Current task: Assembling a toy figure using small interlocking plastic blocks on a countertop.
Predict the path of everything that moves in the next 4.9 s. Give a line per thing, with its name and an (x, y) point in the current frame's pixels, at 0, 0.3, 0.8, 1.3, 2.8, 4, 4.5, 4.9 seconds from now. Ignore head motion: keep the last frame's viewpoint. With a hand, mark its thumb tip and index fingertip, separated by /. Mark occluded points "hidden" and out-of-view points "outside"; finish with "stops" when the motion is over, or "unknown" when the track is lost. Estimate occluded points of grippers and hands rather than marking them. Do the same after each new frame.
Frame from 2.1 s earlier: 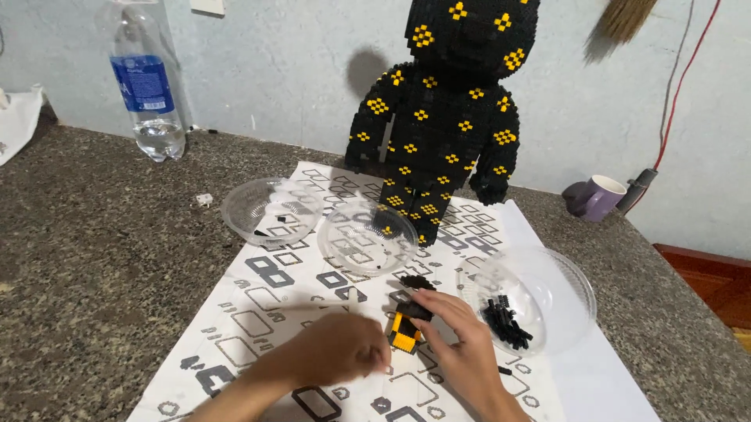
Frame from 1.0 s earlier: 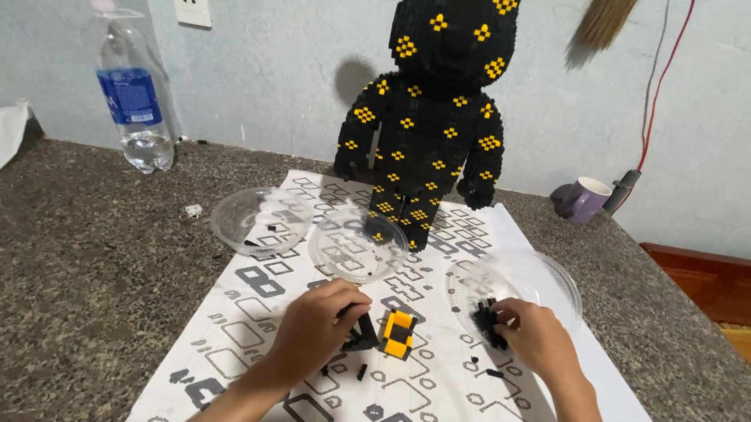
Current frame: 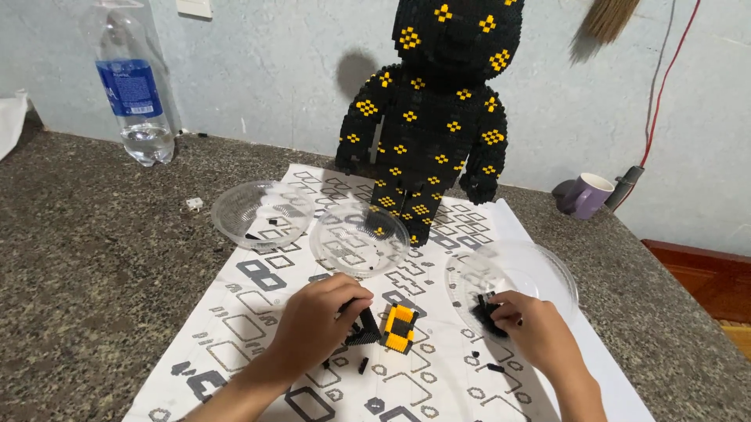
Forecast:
black U-shaped block section: (363, 326) (356, 312) (362, 304) (386, 325) (403, 320) (415, 301) stops
left hand: (368, 299)/(368, 301) (356, 287)/(356, 282) (357, 282)/(363, 282) (372, 306)/(383, 299) (397, 319)/(402, 317) (381, 308)/(388, 300) (384, 315)/(393, 308) (387, 319)/(395, 313)
right hand: (506, 325)/(488, 307) (496, 326)/(487, 310) (503, 313)/(486, 303) (405, 351)/(394, 349) (413, 328)/(397, 315) (421, 308)/(419, 290) (422, 311)/(421, 294) (417, 316)/(415, 276)

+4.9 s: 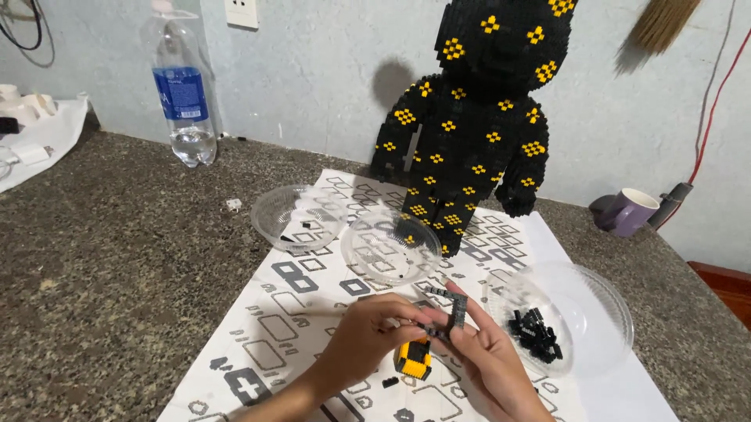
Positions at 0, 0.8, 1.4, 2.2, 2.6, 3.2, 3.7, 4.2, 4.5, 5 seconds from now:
right hand: (450, 328)/(448, 286) (445, 334)/(440, 301) (446, 336)/(441, 301) (443, 337)/(441, 306) (440, 341)/(439, 309) (440, 342)/(438, 311) (444, 342)/(438, 314) (442, 345)/(436, 314) (442, 346)/(436, 315) (455, 331)/(446, 308)

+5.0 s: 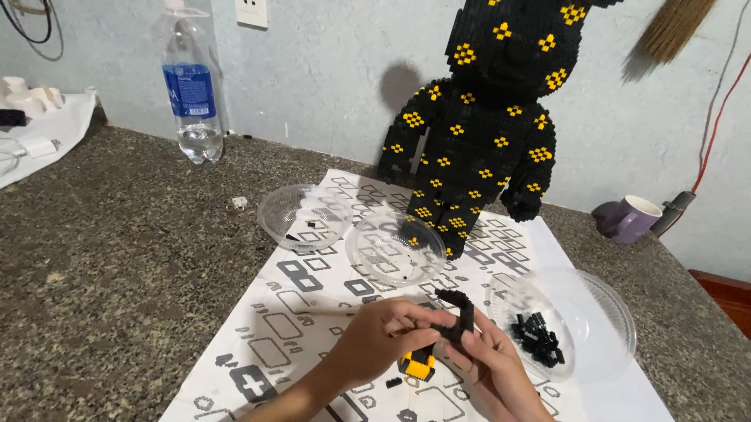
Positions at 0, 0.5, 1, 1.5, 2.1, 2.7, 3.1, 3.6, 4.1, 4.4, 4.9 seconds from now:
yellow and black block assembly: (417, 363) (417, 363) (417, 363) (417, 363) (417, 363) (417, 363) (423, 359) (439, 346) (442, 344) (434, 345) (435, 346)
black U-shaped block section: (459, 315) (447, 325) (447, 331) (444, 326) (458, 325) (448, 349) (411, 308) (422, 318) (428, 324) stops
left hand: (435, 333)/(447, 321) (434, 337)/(441, 326) (430, 334)/(441, 327) (421, 322)/(427, 308) (428, 334)/(441, 336) (448, 384)/(463, 332) (423, 329)/(420, 312) (422, 333)/(421, 319) (419, 322)/(424, 328) stops
right hand: (460, 333)/(451, 310) (466, 320)/(445, 304) (463, 326)/(441, 312) (468, 322)/(440, 308) (482, 308)/(443, 315) (477, 312)/(422, 337) (404, 381)/(418, 324) (422, 357)/(425, 318) (427, 349)/(422, 318) (418, 349)/(414, 323) (420, 350)/(414, 323)

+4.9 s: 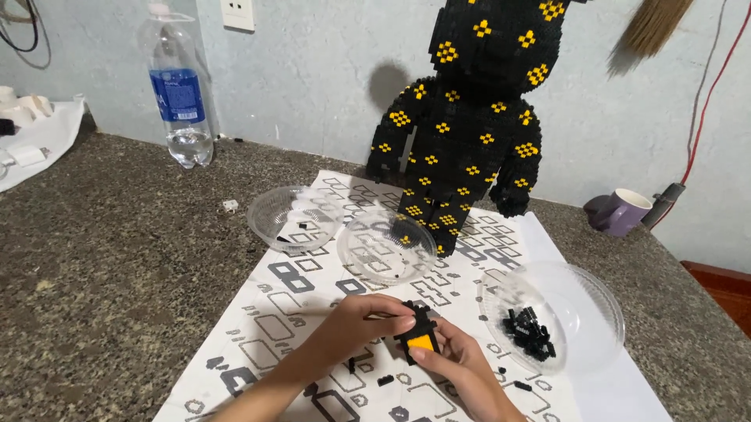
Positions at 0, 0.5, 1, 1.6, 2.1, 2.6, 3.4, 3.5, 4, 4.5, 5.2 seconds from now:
yellow and black block assembly: (419, 341) (419, 343) (422, 347) (422, 337) (427, 329) (427, 326) (417, 339) (418, 338) (404, 340) (410, 332) (414, 334)
small white toy hammer: hidden hidden hidden hidden hidden hidden hidden hidden hidden (369, 313) (428, 314)
left hand: (412, 323)/(415, 319) (412, 327)/(408, 334) (412, 335)/(403, 342) (413, 318)/(417, 302) (413, 337)/(421, 297) (409, 333)/(408, 301) (408, 327)/(406, 316) (409, 329)/(405, 322) (408, 337)/(420, 343) (355, 328)/(356, 310) (398, 320)/(422, 309)
right hand: (411, 347)/(406, 320) (412, 351)/(409, 324) (414, 357)/(412, 324) (414, 359)/(427, 308) (412, 362)/(437, 293) (430, 352)/(444, 311) (412, 369)/(430, 317) (414, 368)/(434, 317) (402, 356)/(415, 306) (411, 351)/(404, 336) (409, 352)/(411, 341)

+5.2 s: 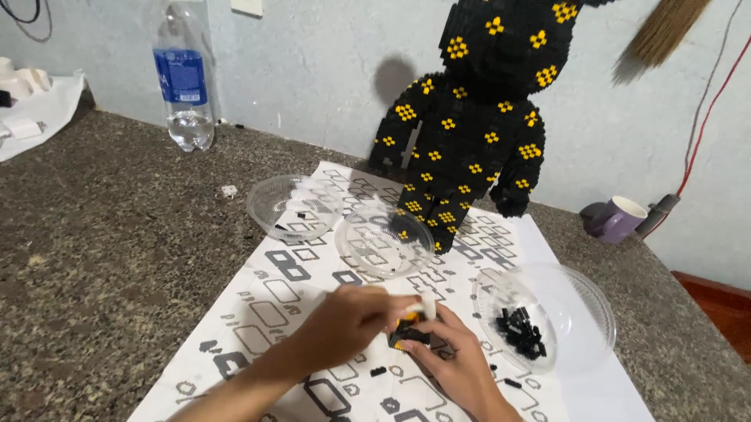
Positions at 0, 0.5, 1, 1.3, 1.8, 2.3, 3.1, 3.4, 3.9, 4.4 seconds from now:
small white toy hammer: (425, 307) (407, 293) (409, 293) (405, 298) (375, 310) (368, 301) (371, 295) stops
left hand: (395, 312)/(419, 303) (372, 298)/(382, 296) (393, 296)/(406, 286) (389, 301)/(402, 296) (360, 307)/(361, 309) (351, 297)/(356, 292) (368, 332)/(369, 332) stops
right hand: (403, 345)/(405, 334) (400, 359)/(419, 295) (400, 360)/(415, 298) (399, 361)/(409, 300) (420, 338)/(426, 302) (420, 337)/(426, 299) (525, 348)/(521, 315) (531, 342)/(515, 307) (525, 342)/(506, 313) (513, 330)/(506, 310)

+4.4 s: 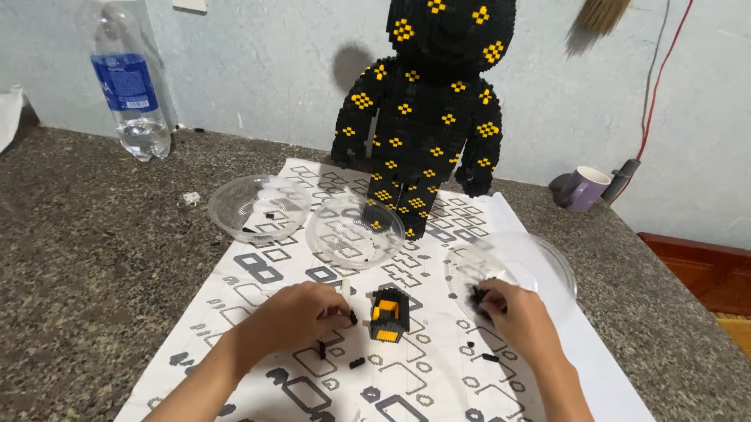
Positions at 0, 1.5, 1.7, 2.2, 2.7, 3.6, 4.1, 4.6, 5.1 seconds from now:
small white toy hammer: (345, 288) (345, 288) (345, 288) (345, 288) (345, 288) (343, 292) (394, 308) (387, 311) (383, 297)
small black brick: (480, 297) (392, 326) (394, 330) (395, 332) (395, 334) hidden hidden hidden hidden
left hand: (343, 323)/(350, 322) (379, 331)/(371, 325) (375, 334)/(377, 328) (378, 331)/(373, 333) (373, 335)/(372, 337) (343, 301)/(334, 293) (380, 313)/(380, 317) (372, 318)/(373, 320) (371, 302)/(383, 310)
right hand: (487, 307)/(479, 289) (383, 337)/(386, 300) (380, 338)/(386, 304) (382, 341)/(387, 308) (380, 342)/(387, 310) (389, 334)/(397, 295) (388, 335)/(395, 298) (388, 334)/(393, 290) (386, 337)/(395, 285)

